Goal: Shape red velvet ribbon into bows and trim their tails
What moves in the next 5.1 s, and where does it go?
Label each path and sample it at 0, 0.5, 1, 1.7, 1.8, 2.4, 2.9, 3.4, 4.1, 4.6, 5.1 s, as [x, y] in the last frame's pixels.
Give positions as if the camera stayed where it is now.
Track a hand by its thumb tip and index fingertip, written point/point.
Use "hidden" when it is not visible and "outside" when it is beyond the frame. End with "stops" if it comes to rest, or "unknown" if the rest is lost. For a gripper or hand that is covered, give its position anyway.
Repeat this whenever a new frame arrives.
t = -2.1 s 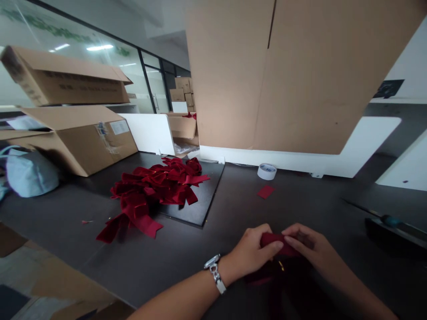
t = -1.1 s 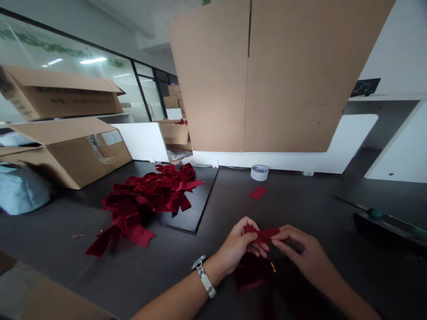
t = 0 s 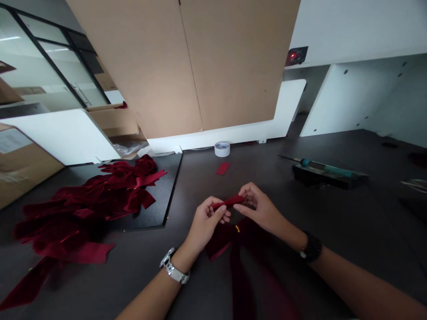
short red velvet ribbon strip: [228, 202] [231, 205] [231, 206] [231, 209] [230, 210] [231, 210] [235, 202] [236, 202] [239, 196] [234, 214] [234, 213]
left hand: [228, 205]/[225, 208] [229, 206]/[229, 209] [229, 208]/[231, 214] [233, 212]/[234, 219] [234, 212]/[235, 220] [235, 211]/[236, 220] [231, 209]/[228, 225] [232, 209]/[232, 223] [236, 223]/[232, 221] [228, 246]/[233, 229] [230, 230]/[232, 222]
right hand: [234, 206]/[239, 198] [234, 199]/[237, 203] [234, 201]/[236, 201] [233, 207]/[235, 211] [232, 207]/[235, 212] [233, 206]/[237, 213] [233, 207]/[231, 199] [242, 193]/[235, 213] [237, 199]/[238, 204] [233, 220]/[233, 219] [233, 221]/[232, 222]

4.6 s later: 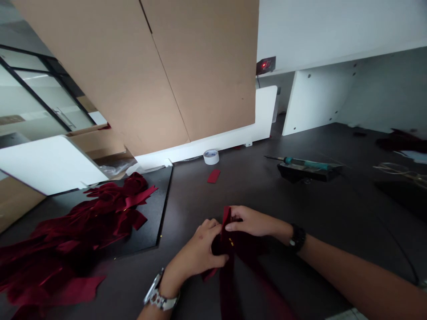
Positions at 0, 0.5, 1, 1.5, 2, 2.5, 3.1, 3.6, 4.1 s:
left hand: [225, 256]/[228, 238] [224, 240]/[225, 231] [223, 242]/[224, 231] [230, 236]/[222, 228] [232, 239]/[223, 228] [232, 242]/[224, 229] [229, 243]/[221, 226] [225, 246]/[221, 228] [229, 238]/[221, 226]

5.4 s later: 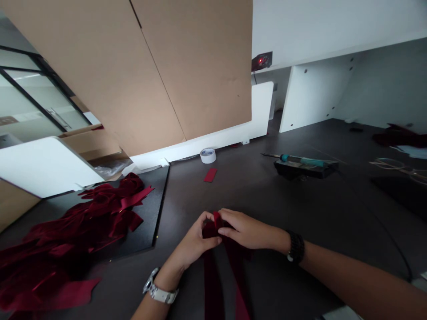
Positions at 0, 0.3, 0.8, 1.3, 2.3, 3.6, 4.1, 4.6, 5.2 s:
short red velvet ribbon strip: [218, 220] [218, 215] [220, 211] [221, 210] [212, 221] hidden hidden hidden hidden
red velvet bow with long tails and gold tie: [223, 240] [224, 237] [225, 232] [229, 232] [212, 235] [214, 241] [215, 240] [216, 239] [218, 237]
left hand: [223, 240]/[215, 224] [222, 233]/[216, 222] [219, 229]/[219, 217] [220, 235]/[228, 221] [213, 218]/[212, 220] [222, 222]/[219, 224] stops
right hand: [219, 230]/[220, 229] [219, 225]/[218, 224] [220, 218]/[215, 219] [222, 221]/[219, 213] [221, 264]/[215, 239] [217, 231]/[219, 230] [216, 227]/[219, 227] [217, 224]/[221, 228] [220, 219]/[223, 224]

